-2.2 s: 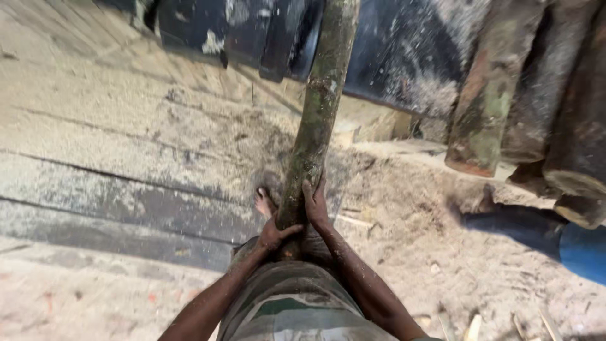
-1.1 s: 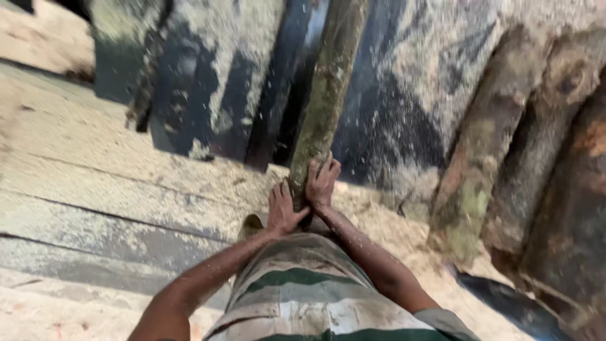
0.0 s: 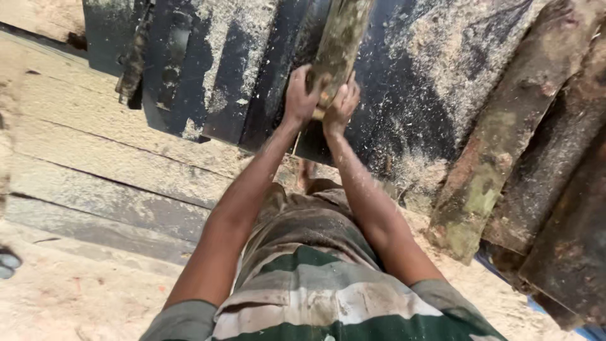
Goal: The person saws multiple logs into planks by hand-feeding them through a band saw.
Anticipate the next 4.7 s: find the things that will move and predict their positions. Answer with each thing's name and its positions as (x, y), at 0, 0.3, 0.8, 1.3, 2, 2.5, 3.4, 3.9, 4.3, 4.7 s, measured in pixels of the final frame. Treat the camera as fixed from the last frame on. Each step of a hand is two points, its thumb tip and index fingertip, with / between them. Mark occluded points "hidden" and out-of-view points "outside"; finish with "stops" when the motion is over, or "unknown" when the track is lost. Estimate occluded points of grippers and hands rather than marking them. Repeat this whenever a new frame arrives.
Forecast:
slender dark green log: (343, 43) (337, 35) (338, 0) (339, 44) (341, 107) (280, 172) (276, 88) (270, 23) hidden hidden
crooked lichen-patched log with reddish end: (509, 128) (509, 128) (509, 128) (509, 128) (509, 128) (509, 128) (509, 128) (509, 128) (509, 128) (432, 152)
left hand: (322, 81)/(308, 66) (249, 205)/(248, 205) (236, 237)/(238, 241) (225, 219)/(221, 219) (259, 221)/(259, 213) (249, 272)/(252, 264) (232, 175)/(252, 147) (243, 27)/(244, 2) (281, 133)/(281, 126) (396, 232)/(390, 215)
right hand: (346, 88)/(352, 75) (353, 45)/(363, 32) outside (353, 99)/(366, 80) (317, 120)/(361, 100) (243, 237)/(283, 212) (260, 82)/(307, 76) (364, 178)/(377, 175) (419, 261)/(404, 249) (449, 236)/(425, 223)

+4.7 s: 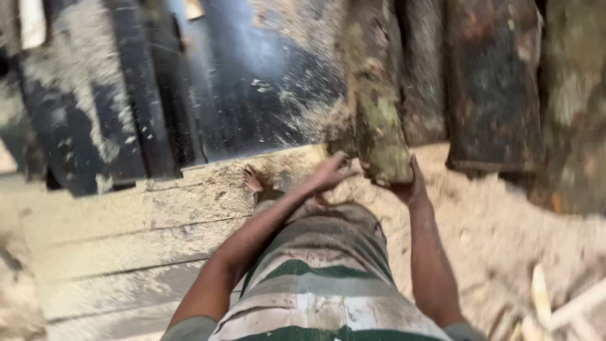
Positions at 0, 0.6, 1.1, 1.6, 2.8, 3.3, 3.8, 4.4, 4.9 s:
crooked lichen-patched log with reddish end: (376, 90) (309, 66) (317, 61) (258, 95) (220, 94) (195, 5) outside outside outside
left hand: (357, 173)/(351, 162) (287, 147)/(302, 149) (275, 126)/(312, 131) (241, 204)/(222, 191) (254, 200)/(247, 184) (238, 110)/(236, 106) (233, 31)/(220, 46) (240, 128)/(243, 134) (246, 245)/(247, 248)
right hand: (417, 157)/(396, 157) (301, 141)/(331, 129) (292, 126)/(319, 114) (246, 189)/(250, 176) (236, 187)/(254, 166) (218, 93)/(238, 78) (214, 9)/(240, 7) outside (264, 55)/(278, 20)

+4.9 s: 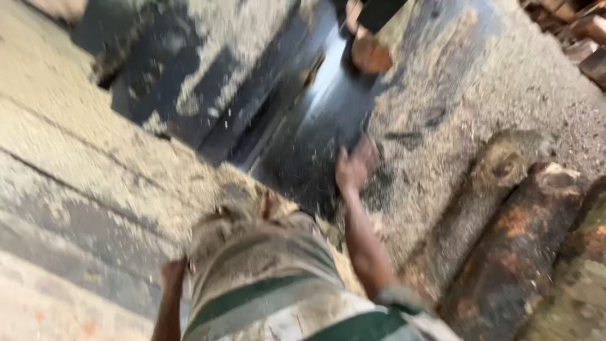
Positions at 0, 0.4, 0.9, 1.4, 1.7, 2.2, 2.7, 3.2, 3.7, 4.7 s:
crooked lichen-patched log with reddish end: (383, 40) (383, 40) (301, 148) (228, 214) (232, 199) (256, 153) (278, 141) (267, 141) (282, 99) (320, 42)
left hand: (190, 258)/(187, 261) (130, 247)/(121, 247) (213, 220)/(206, 204) (157, 338)/(159, 293) (162, 321)/(166, 276) (193, 265)/(197, 219) (246, 196)/(230, 162) (223, 192)/(222, 158) (240, 138)/(240, 107) (121, 260)/(112, 262)
right hand: (346, 146)/(373, 137) (358, 195)/(377, 198) (266, 170)/(314, 161) (186, 292)/(226, 276) (190, 277)/(227, 261) (218, 214)/(248, 211) (268, 158)/(291, 156) (255, 176)/(272, 173) (274, 123)/(289, 125) (317, 124)/(324, 122)

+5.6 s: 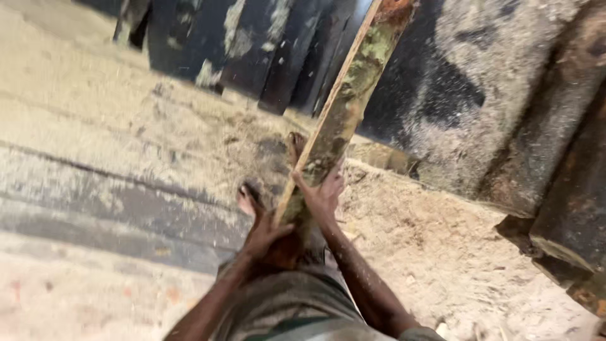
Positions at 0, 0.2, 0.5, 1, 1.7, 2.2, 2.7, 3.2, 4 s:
crooked lichen-patched log with reddish end: (346, 109) (306, 113) (325, 75) outside (337, 34) (339, 6) hidden hidden hidden
olive-brown log with orange knot: outside outside outside outside outside outside outside outside (592, 215)
left hand: (291, 226)/(284, 205) (265, 232)/(259, 216) (280, 198)/(265, 180) (337, 115)/(310, 60) (306, 106)/(312, 80) (327, 7)/outside (229, 227)/(231, 221) (246, 178)/(238, 174) (562, 277)/(538, 256)
right hand: (295, 177)/(344, 161) (269, 182)/(308, 157) (279, 145)/(324, 122) (314, 39)/(357, 48) (339, 86)/(341, 86) (382, 35)/(377, 32) (433, 186)/(458, 198) outside/(521, 312) (592, 315)/outside

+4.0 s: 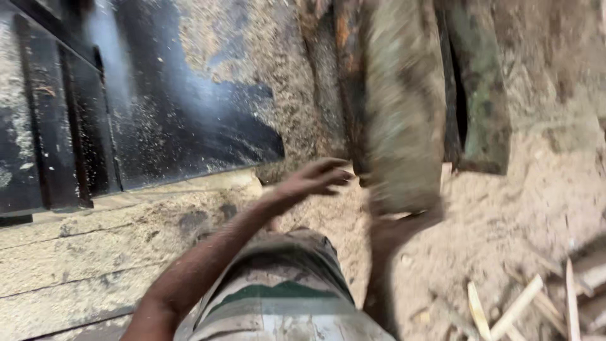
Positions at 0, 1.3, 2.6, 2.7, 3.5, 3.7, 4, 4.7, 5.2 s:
olive-brown log with orange knot: (405, 99) (255, 104) (192, 148) (192, 147) (177, 108) (172, 87) (153, 55) (162, 0) outside
left hand: (334, 175)/(341, 165) (269, 224)/(241, 207) (237, 264)/(233, 245) (235, 260)/(234, 244) (224, 215)/(217, 200) (217, 193)/(210, 179) (207, 156)/(190, 151) (200, 64)/(179, 73) (194, 137)/(186, 139)
right hand: (381, 191)/(436, 194) (249, 209)/(258, 190) (209, 245)/(239, 214) (209, 242)/(239, 213) (186, 199)/(214, 173) (182, 174)/(213, 148) (160, 131)/(190, 108) (187, 42)/(201, 53) (183, 19)/outside

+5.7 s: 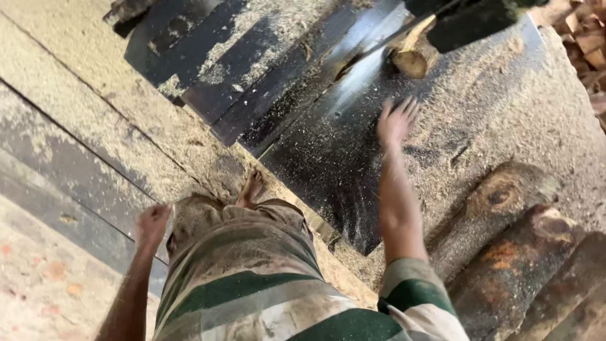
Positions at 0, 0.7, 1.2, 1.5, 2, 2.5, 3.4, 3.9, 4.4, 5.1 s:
olive-brown log with orange knot: (419, 49) (419, 49) (285, 178) (247, 173) (266, 152) (303, 119) (315, 109) (326, 100) (327, 115) (327, 140)
left hand: (171, 203)/(168, 204) (131, 183)/(123, 175) (199, 260)/(202, 214) (150, 285)/(157, 234) (179, 254)/(182, 208) (236, 204)/(231, 151) (294, 155)/(282, 107) (248, 153)/(245, 138) (76, 265)/(70, 265) (84, 204)/(80, 192)
right hand: (394, 99)/(420, 95) (367, 192)/(383, 198) (240, 196)/(286, 202) (192, 230)/(229, 224) (220, 201)/(251, 197) (271, 152)/(296, 157) (283, 156)/(297, 151) (332, 115)/(343, 115) unknown

